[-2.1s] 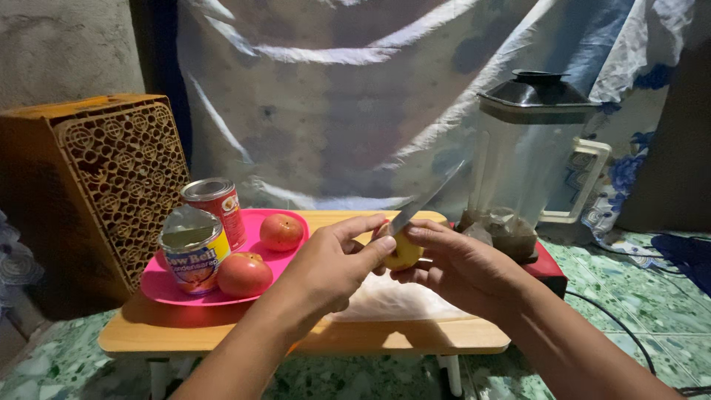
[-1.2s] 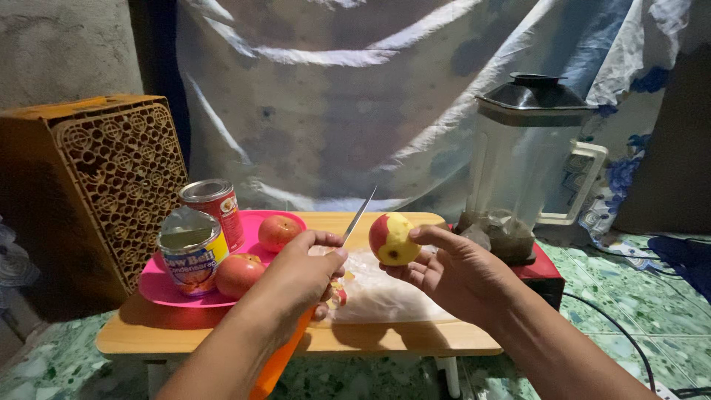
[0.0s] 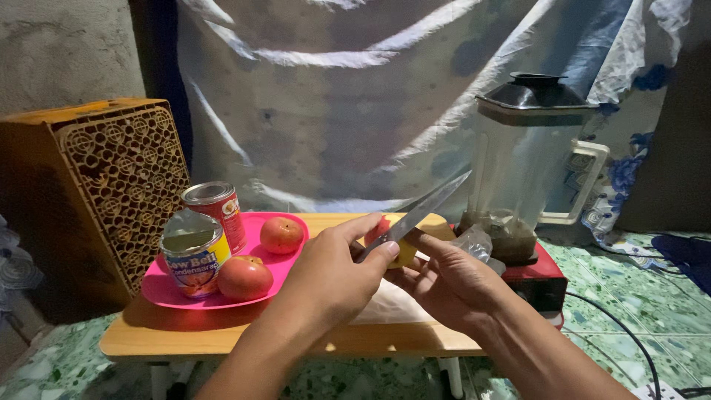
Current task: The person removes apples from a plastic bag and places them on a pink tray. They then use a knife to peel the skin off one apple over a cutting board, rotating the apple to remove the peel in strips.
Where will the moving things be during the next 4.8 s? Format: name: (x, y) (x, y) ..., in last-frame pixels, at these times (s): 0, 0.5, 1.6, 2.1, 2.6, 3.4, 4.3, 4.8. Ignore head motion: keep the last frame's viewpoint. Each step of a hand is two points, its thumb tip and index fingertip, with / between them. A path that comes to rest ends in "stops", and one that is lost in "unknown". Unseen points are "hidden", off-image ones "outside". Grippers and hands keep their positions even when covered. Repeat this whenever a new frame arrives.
orange-handled kitchen knife: (375, 244) (367, 231) (379, 236) (368, 231) (379, 237) (339, 249) (379, 246) (383, 248)
left hand: (395, 246)/(389, 238) (375, 232)/(376, 228) (387, 243)/(381, 232) (372, 227)/(373, 233) (384, 246)/(377, 220) (347, 247)/(326, 247) (392, 253)/(380, 218) (394, 258)/(388, 218)
right hand: (411, 228)/(391, 230) (403, 236)/(383, 237) (404, 231)/(382, 233) (404, 237)/(387, 232) (411, 229)/(392, 226) (393, 239)/(376, 235) (409, 220)/(385, 230) (423, 219)/(397, 230)

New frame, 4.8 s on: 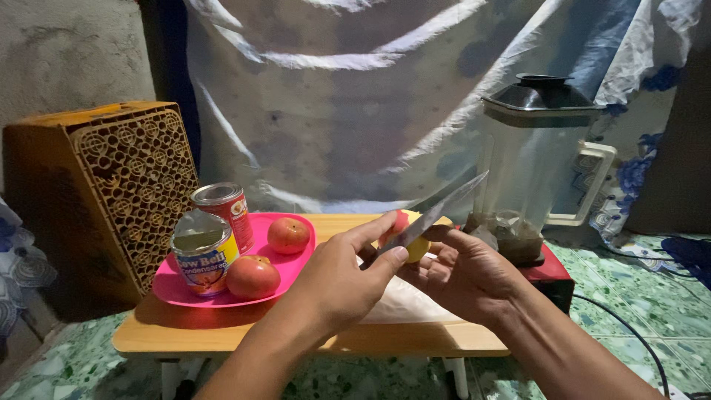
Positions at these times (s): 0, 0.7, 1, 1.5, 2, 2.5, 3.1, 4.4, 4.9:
orange-handled kitchen knife: (388, 248) (385, 243) (383, 236) (385, 236) (342, 244) (379, 246) (380, 238) (371, 238) (389, 236)
left hand: (399, 258)/(393, 218) (395, 247)/(388, 224) (392, 244)/(386, 232) (395, 240)/(390, 224) (348, 243)/(351, 265) (387, 252)/(380, 225) (386, 246)/(380, 232) (380, 239)/(351, 233) (395, 238)/(397, 224)
right hand: (428, 219)/(402, 230) (414, 227)/(399, 230) (410, 232)/(400, 237) (413, 231)/(398, 235) (413, 234)/(402, 240) (409, 229)/(390, 236) (404, 233)/(388, 230) (411, 232)/(398, 241) (417, 231)/(403, 234)

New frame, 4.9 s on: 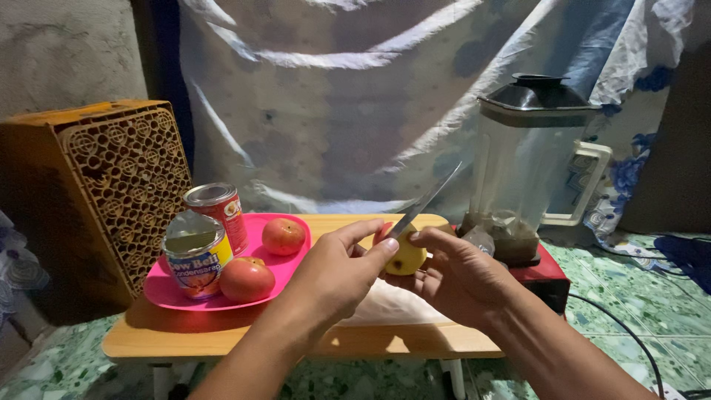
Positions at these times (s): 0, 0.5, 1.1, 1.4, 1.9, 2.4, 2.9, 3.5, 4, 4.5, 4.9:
orange-handled kitchen knife: (387, 238) (390, 230) (369, 231) (371, 233) (382, 218) (421, 213) (429, 217) (430, 223) (434, 225) (436, 218) (417, 217)
partly peeled apple: (400, 249) (404, 243) (404, 239) (405, 241) (416, 237) (427, 219) (432, 221) (435, 224) (438, 232) stops
left hand: (393, 241)/(395, 226) (397, 236)/(391, 226) (370, 228)/(379, 250) (374, 236)/(346, 241) (387, 219)/(366, 228) (424, 214)/(412, 208) (434, 221)/(421, 205) (435, 228)/(424, 211) (438, 228)/(429, 220) (441, 220)/(432, 225) (417, 220)/(419, 228)
right hand: (415, 233)/(401, 235) (416, 230)/(400, 230) (418, 225)/(400, 227) (417, 229)/(394, 231) (427, 226)/(405, 230) (443, 204)/(419, 211) (447, 209)/(422, 213) (451, 218)/(428, 217) (451, 221)/(429, 222) stops

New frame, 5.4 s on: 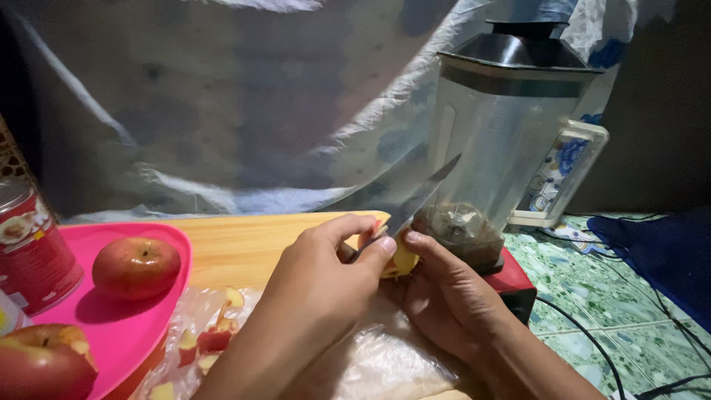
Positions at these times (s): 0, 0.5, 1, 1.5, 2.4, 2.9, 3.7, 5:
orange-handled kitchen knife: (380, 234) (365, 230) (381, 236) (382, 235) (378, 230) (381, 239) (377, 229) (381, 236)
left hand: (389, 240)/(377, 227) (375, 223)/(372, 239) (390, 234)/(385, 226) (382, 240)/(377, 241) (385, 230)/(377, 244) (385, 243)/(381, 234) (382, 234)/(369, 243) (382, 248)/(362, 228)

